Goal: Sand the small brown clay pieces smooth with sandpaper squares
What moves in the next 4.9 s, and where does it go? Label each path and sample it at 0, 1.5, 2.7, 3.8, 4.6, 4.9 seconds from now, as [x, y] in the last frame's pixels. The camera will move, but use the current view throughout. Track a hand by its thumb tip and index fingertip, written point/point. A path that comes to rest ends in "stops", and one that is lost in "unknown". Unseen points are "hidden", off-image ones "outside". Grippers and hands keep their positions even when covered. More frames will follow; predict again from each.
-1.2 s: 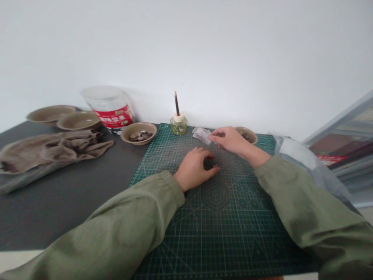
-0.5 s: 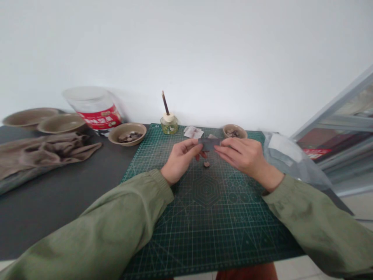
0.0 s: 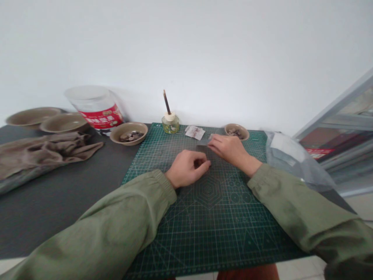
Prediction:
blue-gray sandpaper square: [203, 143] hidden hidden [195, 143] stops
white-backed sandpaper square: hidden [199, 133] [202, 142] [213, 154] [217, 157] [219, 162]
left hand: [212, 164]/[205, 172] [200, 140]/[200, 141] [199, 146]/[202, 143] [217, 160]/[213, 160] [213, 159]/[212, 157] [210, 159]/[213, 155]
right hand: [210, 145]/[211, 147] [215, 143]/[209, 144] [216, 120]/[211, 131] [220, 163]/[219, 153] [229, 151]/[216, 152] [221, 163]/[218, 152]

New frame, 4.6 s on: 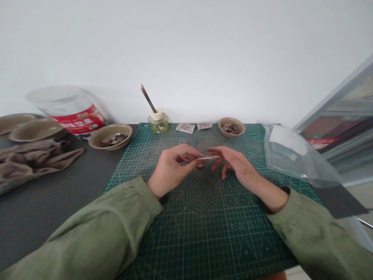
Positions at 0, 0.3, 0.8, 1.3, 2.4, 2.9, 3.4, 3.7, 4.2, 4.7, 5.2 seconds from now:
small brown clay piece: [200, 165] [201, 165] [201, 165] [209, 168] [208, 176] [213, 185] [209, 181] [211, 183] [207, 177] [208, 177] [211, 179]
white-backed sandpaper square: [208, 158] [211, 163] [218, 162] [218, 166] [215, 175] [223, 160] [222, 162] [222, 162] [222, 164] [218, 175] [221, 169]
left hand: [203, 160]/[202, 158] [201, 161]/[205, 156] [201, 169]/[202, 164] [207, 171]/[206, 167] [207, 179]/[207, 176] [214, 195]/[215, 180] [208, 183]/[210, 180] [210, 187]/[209, 184] [211, 182]/[207, 175] [209, 180]/[205, 176] [209, 182]/[213, 179]
right hand: [221, 150]/[208, 152] [213, 164]/[210, 151] [215, 167]/[215, 160] [213, 168]/[215, 166] [205, 175]/[220, 174] [217, 155]/[224, 160] [215, 156]/[222, 161] [216, 157]/[223, 161] [214, 160]/[221, 163] [209, 176]/[217, 175] [212, 167]/[219, 167]

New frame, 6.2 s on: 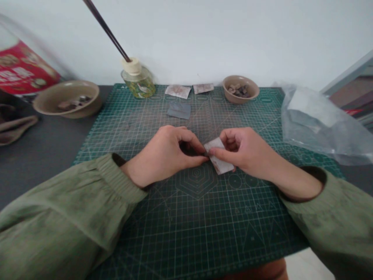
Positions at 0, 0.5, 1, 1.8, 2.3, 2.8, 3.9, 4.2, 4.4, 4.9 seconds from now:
white-backed sandpaper square: [219, 156] [220, 155] [220, 156] [218, 153] [220, 153] [223, 148] [223, 149] [224, 146] [223, 147] [217, 153]
left hand: [205, 159]/[205, 157] [205, 159]/[206, 157] [206, 159]/[206, 158] [206, 159]/[205, 156] [207, 159]/[206, 157] [207, 158]/[204, 155] [210, 153]/[209, 149] [208, 155]/[208, 151] [207, 157]/[208, 154] [202, 155]/[205, 153]
right hand: [208, 154]/[221, 155] [209, 152]/[220, 154] [209, 153]/[220, 156] [210, 152]/[223, 153] [211, 151]/[223, 153] [212, 145]/[225, 148] [210, 152]/[228, 148] [210, 146]/[224, 146] [210, 147]/[223, 147] [204, 153]/[222, 152]

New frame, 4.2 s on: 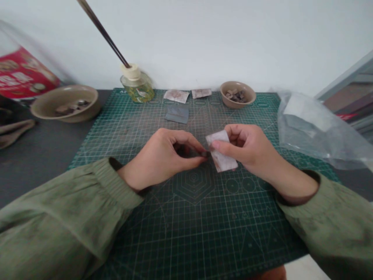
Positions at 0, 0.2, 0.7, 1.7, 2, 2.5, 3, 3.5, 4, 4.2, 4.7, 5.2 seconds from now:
small brown clay piece: [206, 155] [206, 156] [205, 156] [206, 156] [203, 156] [203, 156] [205, 152] [206, 157] [203, 152] [202, 155] [206, 153] [207, 169]
white-backed sandpaper square: [221, 151] [221, 152] [215, 158] [216, 155] [213, 157] [213, 156] [223, 142] [223, 143] [226, 146] [228, 147] [229, 143] [232, 135]
left hand: [206, 160]/[206, 155] [205, 161]/[206, 158] [200, 159]/[203, 157] [202, 161]/[204, 158] [202, 161]/[203, 158] [203, 161]/[204, 159] [207, 157]/[205, 151] [207, 164]/[207, 156] [203, 161]/[199, 150] [203, 165]/[199, 155] [204, 159]/[204, 152] [209, 176]/[215, 169]
right hand: [207, 150]/[221, 150] [207, 151]/[221, 151] [202, 157]/[220, 156] [202, 156]/[220, 156] [202, 157]/[219, 157] [202, 156]/[219, 156] [209, 138]/[223, 143] [211, 137]/[221, 143] [210, 143]/[227, 144] [212, 142]/[230, 145] [218, 133]/[233, 142] [221, 125]/[235, 136]

